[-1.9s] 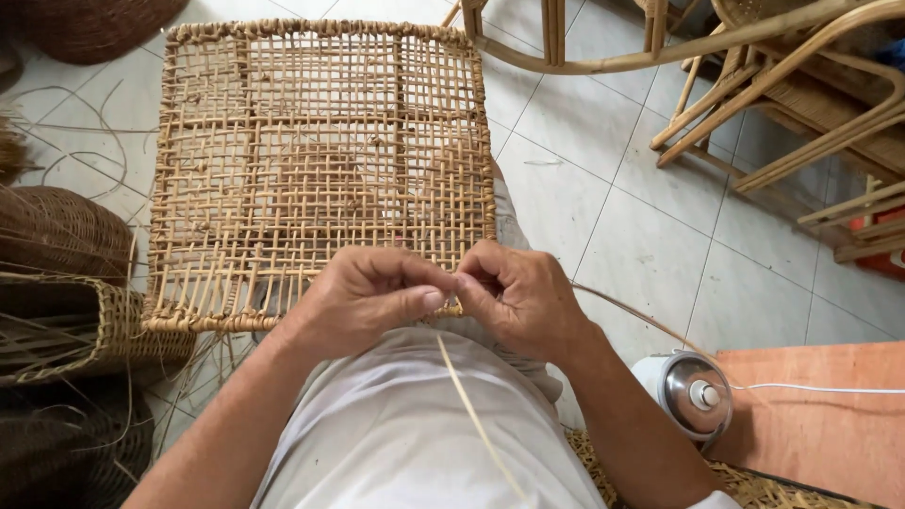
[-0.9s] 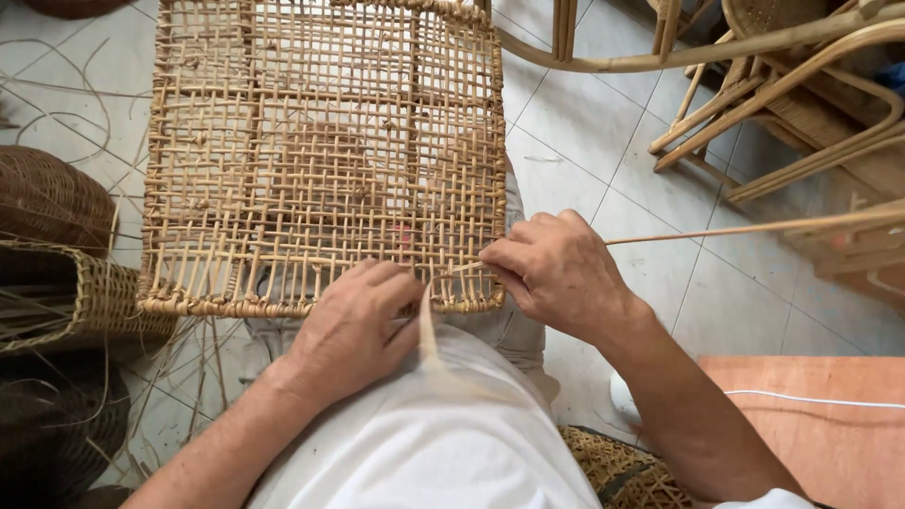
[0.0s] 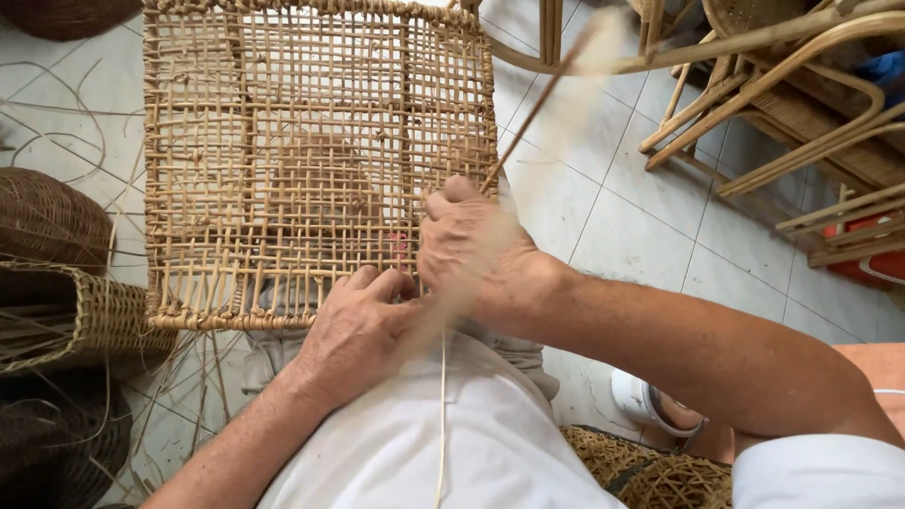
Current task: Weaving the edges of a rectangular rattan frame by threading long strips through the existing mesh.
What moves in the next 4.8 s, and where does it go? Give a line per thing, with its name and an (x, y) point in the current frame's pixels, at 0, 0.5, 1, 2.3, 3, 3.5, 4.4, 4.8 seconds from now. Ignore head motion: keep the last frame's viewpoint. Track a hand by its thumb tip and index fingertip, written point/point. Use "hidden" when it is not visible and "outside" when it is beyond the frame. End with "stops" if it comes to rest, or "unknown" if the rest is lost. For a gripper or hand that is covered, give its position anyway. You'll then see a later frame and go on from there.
long thin rattan strip: (444, 353) (445, 371) (425, 334) (414, 333) (397, 328) (439, 347) (437, 357) (418, 345)
left hand: (427, 320)/(437, 309) (419, 323)/(412, 325) (426, 322)/(432, 303) (427, 325)/(417, 294) (432, 291)/(416, 284) (407, 266)/(402, 276) (410, 265)/(406, 279) (429, 255)/(435, 231)
right hand: (445, 240)/(470, 259) (422, 272)/(455, 275) (456, 261)/(474, 273) (465, 269)/(473, 269) (465, 268)/(479, 271) (464, 275)/(476, 277) (461, 271)/(475, 270) (464, 281)/(476, 277)

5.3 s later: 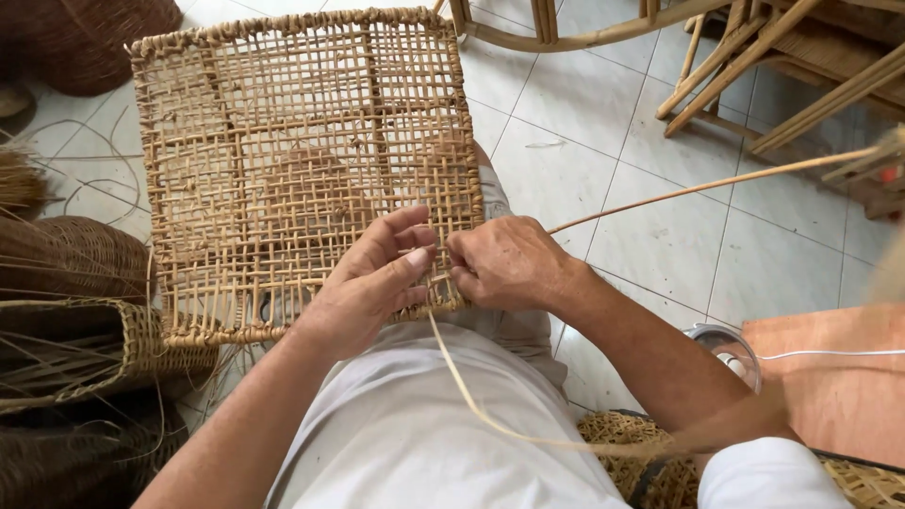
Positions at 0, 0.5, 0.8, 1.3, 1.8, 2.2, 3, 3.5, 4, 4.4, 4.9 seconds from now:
long thin rattan strip: (441, 344) (425, 380) (431, 386) (435, 370) (426, 351) (429, 352) (441, 343) (477, 332) (451, 344) (479, 345) (478, 357)
left hand: (421, 255)/(424, 208) (462, 278)/(423, 198) (473, 278)/(420, 189) (447, 263)/(407, 198) (401, 252)/(391, 227) (393, 271)/(393, 250) (413, 298)/(412, 290) (426, 287)/(435, 245) (428, 252)/(426, 208) (460, 253)/(424, 193) (462, 277)/(394, 198)
right hand: (457, 271)/(475, 274) (463, 278)/(479, 282) (463, 277)/(472, 279) (457, 275)/(473, 275) (452, 277)/(469, 281) (440, 283)/(456, 285) (449, 284)/(464, 284) (451, 280)/(470, 282) (453, 281)/(472, 285) (453, 280)/(481, 280) (454, 286)/(463, 280)

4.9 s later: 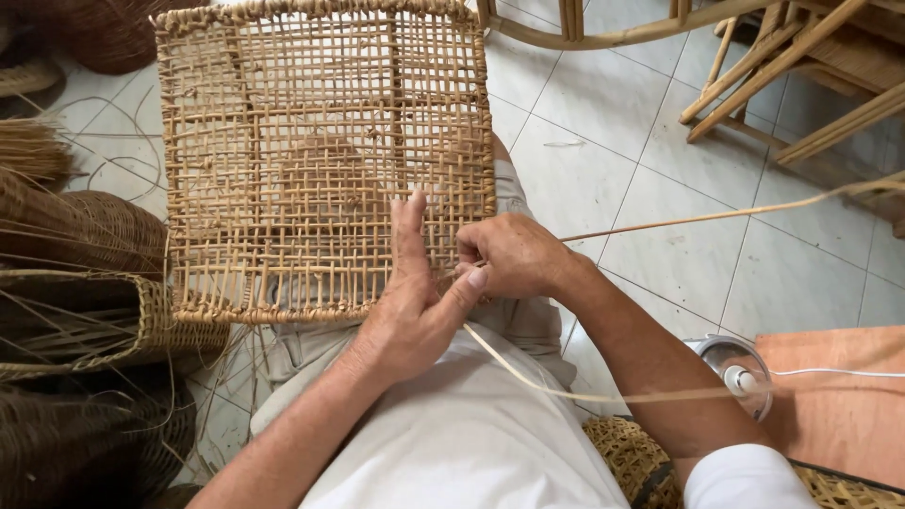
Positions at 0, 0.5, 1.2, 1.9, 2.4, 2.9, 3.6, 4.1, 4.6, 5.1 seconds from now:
long thin rattan strip: (489, 349) (480, 340) (456, 333) (480, 339) (439, 338) (452, 333) (444, 340) (459, 300) (491, 285) (465, 293)
left hand: (479, 268)/(415, 186) (448, 272)/(421, 212) (420, 272)/(424, 231) (424, 270)/(421, 275) (416, 315)/(420, 298) (414, 314)/(419, 285) (413, 318)/(420, 286) (430, 292)/(436, 254) (442, 287)/(462, 209) (472, 277)/(450, 191)
right hand: (469, 278)/(478, 272) (463, 271)/(478, 272) (459, 275)/(472, 274) (457, 277)/(470, 275) (458, 275)/(467, 275) (471, 274)/(475, 271) (459, 270)/(460, 280) (472, 266)/(479, 270) stops

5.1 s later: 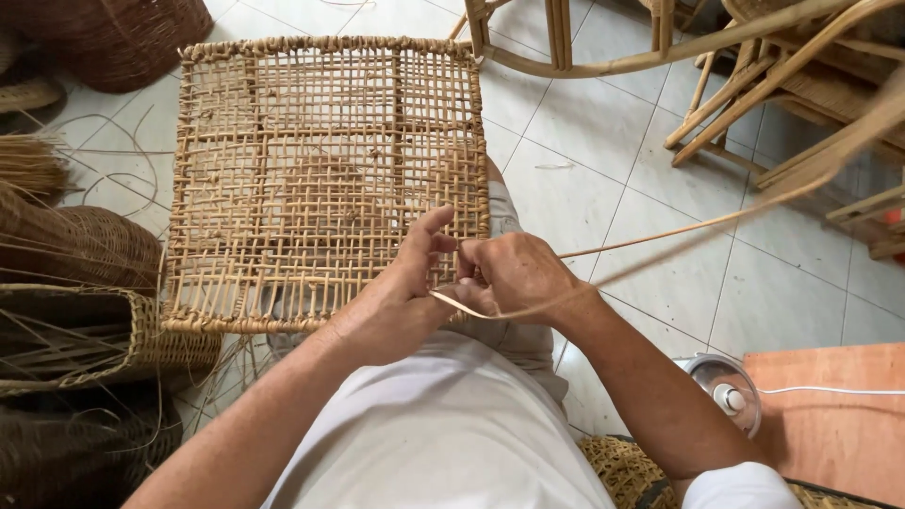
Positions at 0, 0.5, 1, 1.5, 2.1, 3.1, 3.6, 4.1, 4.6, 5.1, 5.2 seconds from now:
long thin rattan strip: (464, 308) (447, 346) (443, 296) (440, 295) (441, 295) (439, 330) (445, 342) (441, 359) (445, 341) (457, 345) (458, 347)
left hand: (472, 293)/(451, 210) (463, 315)/(436, 226) (429, 291)/(407, 237) (420, 293)/(401, 238) (421, 294)/(406, 243) (409, 307)/(397, 250) (413, 285)/(407, 301) (420, 284)/(414, 289) (412, 289)/(406, 281) (416, 278)/(439, 271) (423, 282)/(448, 273)
right hand: (467, 289)/(478, 290) (467, 297)/(474, 295) (463, 299)/(469, 297) (463, 297)/(467, 296) (462, 292)/(463, 289) (464, 289)/(463, 290) (463, 294)/(464, 294) (464, 292)/(465, 293) (466, 289)/(469, 288) (495, 283)/(481, 278) (487, 285)/(475, 279)

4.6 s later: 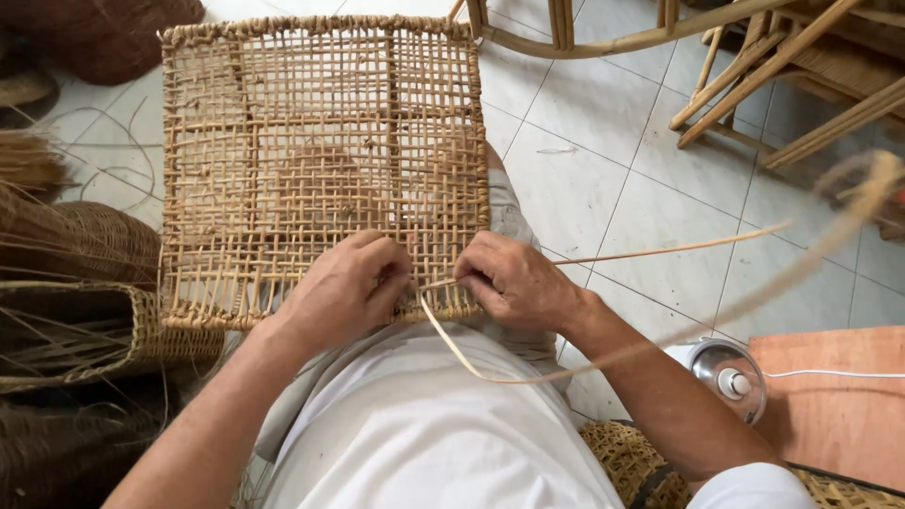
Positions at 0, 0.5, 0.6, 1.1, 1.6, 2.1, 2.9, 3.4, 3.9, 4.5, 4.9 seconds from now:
long thin rattan strip: (443, 334) (454, 337) (454, 339) (456, 354) (467, 345) (466, 351) (453, 333) (398, 333) (378, 334) (397, 343) (374, 332)
left hand: (408, 282)/(402, 274) (411, 270)/(435, 263) (418, 274)/(443, 264) (428, 300)/(439, 286) (441, 290)/(438, 273) (433, 284)/(435, 269) (425, 318)/(424, 297) (424, 284)/(434, 278) (439, 282)/(436, 284) (441, 285)/(441, 283) (425, 284)/(437, 275)
right hand: (463, 281)/(466, 280) (491, 274)/(478, 269) (484, 276)/(471, 271) (454, 294)/(452, 293) (442, 283)/(451, 288) (445, 276)/(448, 281) (489, 270)/(467, 264) (469, 270)/(473, 279) (434, 260)/(434, 262) (443, 257)/(441, 257) (445, 272)/(435, 274)

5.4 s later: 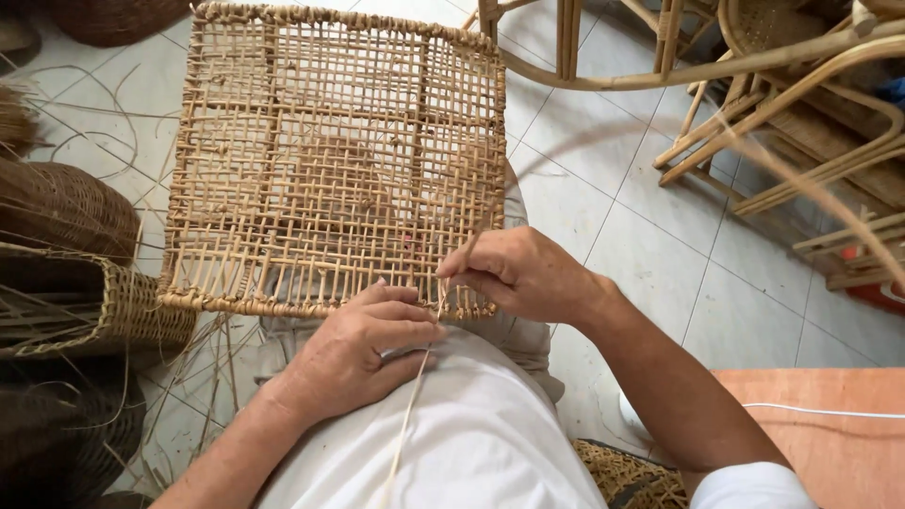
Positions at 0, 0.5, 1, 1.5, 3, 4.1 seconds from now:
long thin rattan strip: (424, 362) (428, 362) (433, 363) (430, 364) (407, 324) (412, 350)
left hand: (433, 362)/(440, 340) (430, 367)/(442, 341) (431, 369)/(445, 341) (431, 362)/(441, 335) (416, 316)/(411, 304) (416, 286)/(404, 301)
right hand: (458, 276)/(445, 282) (482, 310)/(462, 301) (470, 305)/(458, 299) (449, 282)/(430, 280) (468, 275)/(466, 287) (463, 282)/(465, 292)

